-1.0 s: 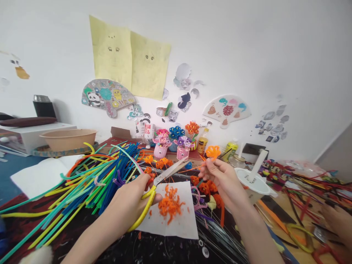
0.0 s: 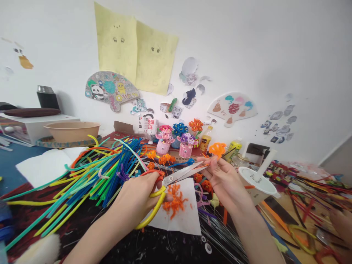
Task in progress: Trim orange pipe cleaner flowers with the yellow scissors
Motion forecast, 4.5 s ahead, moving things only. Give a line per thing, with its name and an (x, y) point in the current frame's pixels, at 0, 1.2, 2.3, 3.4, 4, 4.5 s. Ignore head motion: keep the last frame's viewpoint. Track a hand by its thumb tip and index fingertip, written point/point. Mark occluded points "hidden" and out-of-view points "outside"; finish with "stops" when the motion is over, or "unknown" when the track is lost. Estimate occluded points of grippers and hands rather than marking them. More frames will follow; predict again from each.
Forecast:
orange pipe cleaner flower: (217, 150) (222, 148) (228, 150) (227, 150) (228, 150) (229, 148)

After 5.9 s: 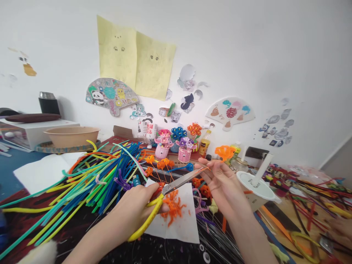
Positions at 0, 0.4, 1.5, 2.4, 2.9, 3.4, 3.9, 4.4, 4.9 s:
yellow-handled scissors: (163, 191) (164, 191) (163, 188) (163, 189) (162, 188) (161, 184) (161, 184) (162, 186) (163, 187)
orange pipe cleaner flower: (224, 153) (225, 153) (227, 153) (228, 154) (225, 154) (229, 168) (224, 170) (228, 170) (229, 169)
left hand: (162, 203)/(157, 207) (162, 206)/(158, 207) (161, 201)/(153, 199) (162, 201)/(152, 203) (163, 199)/(150, 204) (158, 196)/(155, 189) (161, 191)/(151, 194) (165, 193)/(151, 198) (166, 197)/(151, 202)
right hand: (214, 161)/(211, 167) (215, 161)/(212, 166) (215, 161)/(212, 167) (216, 161)/(212, 167) (213, 161)/(210, 167) (211, 158)/(207, 161) (206, 160)/(196, 158) (210, 160)/(199, 154) (212, 159)/(200, 154)

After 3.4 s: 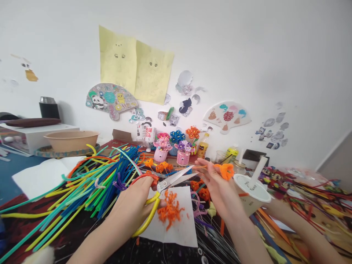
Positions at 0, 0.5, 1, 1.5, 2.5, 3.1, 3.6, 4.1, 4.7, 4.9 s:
yellow-handled scissors: (159, 187) (160, 188) (161, 189) (162, 190) (162, 190) (163, 191) (162, 193) (154, 179) (151, 179) (149, 177)
orange pipe cleaner flower: (225, 171) (220, 173) (224, 173) (225, 171) (223, 173) (222, 174) (222, 173) (207, 174) (198, 174) (194, 173)
left hand: (157, 199)/(154, 193) (160, 194)/(150, 197) (164, 196)/(150, 202) (165, 201)/(150, 205) (162, 203)/(152, 201) (165, 202)/(151, 204) (167, 203)/(153, 208) (168, 185)/(157, 200) (165, 187)/(156, 209) (161, 187)/(154, 207)
right hand: (208, 162)/(204, 164) (203, 163)/(194, 161) (206, 163)/(196, 157) (209, 162)/(198, 157) (208, 162)/(197, 157) (207, 163)/(196, 159) (207, 163)/(197, 159) (193, 168)/(186, 167) (185, 172)/(184, 162) (187, 172)/(190, 157)

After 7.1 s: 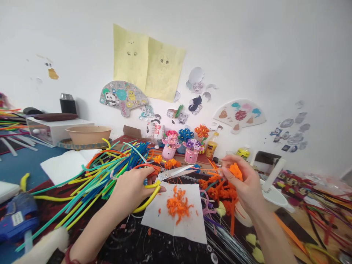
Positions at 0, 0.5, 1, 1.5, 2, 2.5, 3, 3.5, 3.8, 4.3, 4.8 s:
yellow-handled scissors: (160, 177) (159, 177) (159, 178) (159, 179) (155, 167) (158, 170) (159, 169) (163, 173) (166, 178) (169, 186) (169, 189)
orange pipe cleaner flower: (235, 172) (236, 172) (239, 172) (239, 169) (225, 171) (213, 175) (217, 170) (224, 175) (231, 160) (238, 162) (242, 163)
left hand: (164, 186)/(153, 184) (161, 185)/(151, 184) (162, 187)/(147, 189) (160, 186)/(145, 190) (164, 170)/(158, 185) (168, 174)/(161, 190) (171, 176)/(166, 188) (174, 176)/(167, 193) (168, 188)/(161, 187) (173, 197)/(160, 195) (174, 200)/(160, 199)
right hand: (224, 168)/(224, 162) (225, 169)/(225, 163) (227, 168)/(229, 163) (227, 166)/(230, 160) (214, 168)/(216, 163) (200, 175)/(202, 169) (201, 172)/(202, 167) (197, 171)/(196, 176) (209, 166)/(206, 171) (212, 167)/(213, 176) (214, 168)/(218, 179)

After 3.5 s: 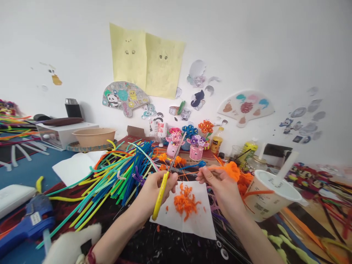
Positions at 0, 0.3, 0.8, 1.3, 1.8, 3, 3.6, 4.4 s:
yellow-handled scissors: (168, 171) (171, 175) (174, 184) (175, 186) (176, 187) stops
orange pipe cleaner flower: (230, 171) (238, 155) (245, 157) (250, 158) (258, 164) (261, 168) (264, 168) (266, 168)
left hand: (179, 174)/(173, 191) (174, 185)/(167, 184) (179, 194)/(167, 193) (180, 198)/(167, 196) (182, 198)/(163, 200) (181, 198)/(172, 205) (183, 200)/(171, 205) (184, 202)/(170, 205)
right hand: (202, 168)/(202, 173) (215, 162)/(212, 167) (218, 164)/(219, 172) (219, 165)/(225, 175) (225, 163)/(225, 172) (226, 165)/(226, 174) (227, 164)/(225, 170) (227, 163)/(228, 172)

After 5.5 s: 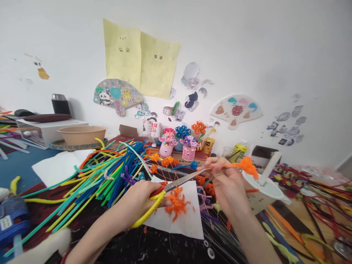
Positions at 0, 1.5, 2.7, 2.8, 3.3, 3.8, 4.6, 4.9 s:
yellow-handled scissors: (166, 189) (166, 189) (166, 188) (166, 188) (165, 189) (164, 184) (157, 175) (156, 171)
orange pipe cleaner flower: (247, 166) (246, 168) (246, 166) (247, 166) (246, 166) (246, 163) (209, 159) (211, 159)
left hand: (170, 203)/(153, 206) (170, 202)/(156, 204) (169, 202)/(158, 204) (170, 203)/(157, 204) (169, 202)/(153, 206) (167, 192)/(157, 201) (173, 181)/(163, 197) (170, 180)/(161, 192)
right hand: (214, 162)/(215, 173) (212, 164)/(215, 175) (214, 163)/(213, 173) (214, 163)/(213, 173) (212, 163)/(213, 173) (213, 162)/(212, 171) (192, 169)/(191, 174) (203, 162)/(198, 162)

